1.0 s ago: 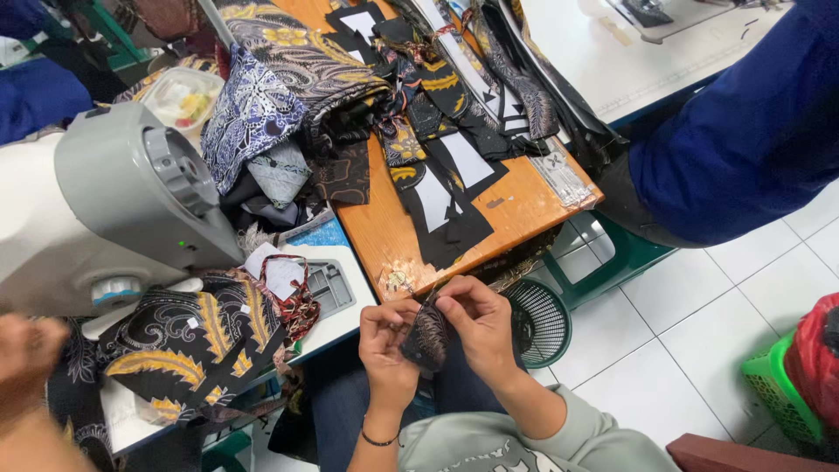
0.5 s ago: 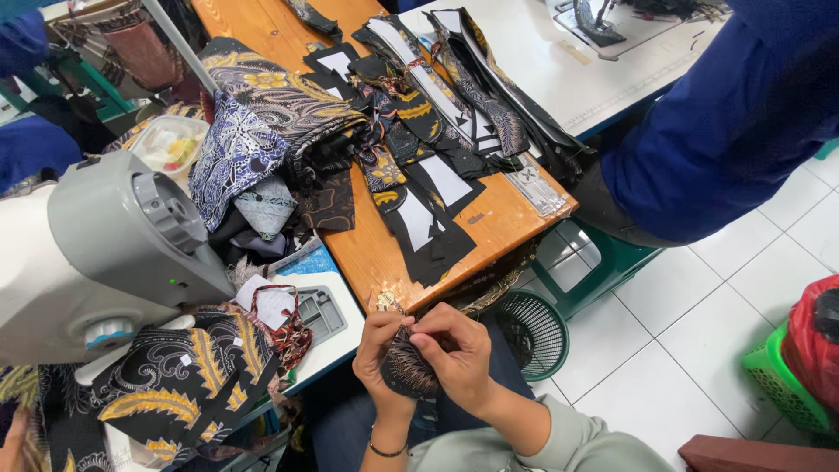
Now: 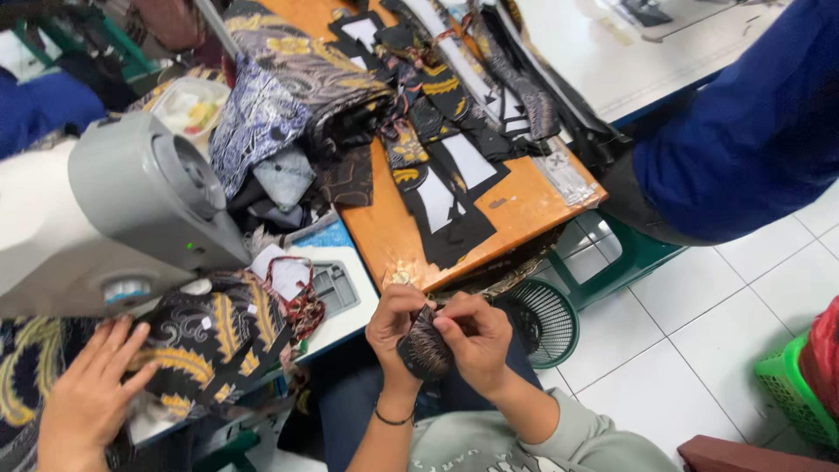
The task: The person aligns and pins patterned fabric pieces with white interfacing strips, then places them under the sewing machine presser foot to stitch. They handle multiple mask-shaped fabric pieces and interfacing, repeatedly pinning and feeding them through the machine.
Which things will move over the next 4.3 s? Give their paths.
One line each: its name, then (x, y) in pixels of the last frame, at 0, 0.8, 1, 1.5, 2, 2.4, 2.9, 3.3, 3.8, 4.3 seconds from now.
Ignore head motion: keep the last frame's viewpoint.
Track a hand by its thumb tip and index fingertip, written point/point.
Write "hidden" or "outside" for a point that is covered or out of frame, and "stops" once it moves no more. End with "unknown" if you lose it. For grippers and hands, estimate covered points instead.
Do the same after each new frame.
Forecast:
small dark patterned fabric piece: (425, 346) (419, 348) (423, 343) (432, 337) (418, 332) (411, 346) (417, 344) (403, 350) (401, 367) (414, 363)
left hand: (437, 314)/(427, 309) (435, 323)/(427, 316) (434, 324)/(425, 318) (435, 329)/(428, 321) (416, 319)/(410, 310) (408, 317)/(407, 311) (408, 320)/(402, 314) (411, 335)/(410, 329) (419, 353)/(418, 345) (429, 348)/(424, 346)
right hand: (437, 320)/(444, 318) (442, 323)/(446, 313) (445, 320)/(449, 315) (453, 303)/(455, 300) (434, 311)/(431, 308) (420, 325)/(422, 322) (426, 320)/(428, 318) (428, 328)/(423, 312) (453, 330)/(452, 335) (444, 332)/(448, 330)

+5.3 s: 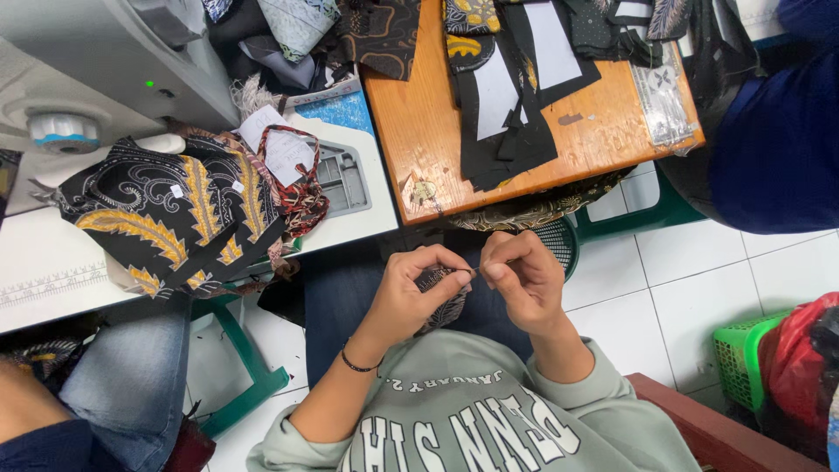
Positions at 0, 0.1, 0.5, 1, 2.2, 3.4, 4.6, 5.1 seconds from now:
small dark patterned fabric piece: (443, 294) (444, 294) (451, 299) (449, 268) (437, 274) (432, 271) (448, 324) (455, 347)
left hand: (467, 277)/(465, 274) (470, 280)/(464, 275) (475, 282)/(467, 279) (472, 271)/(456, 245) (450, 276)/(447, 275) (457, 274)/(447, 267) (484, 317)/(472, 312) (489, 335)/(482, 329)
right hand: (490, 266)/(496, 267) (496, 264)/(502, 265) (508, 256)/(513, 259) (526, 219)/(518, 201) (465, 269)/(467, 257) (469, 270)/(474, 261) (493, 307)/(492, 302) (495, 319)/(493, 313)

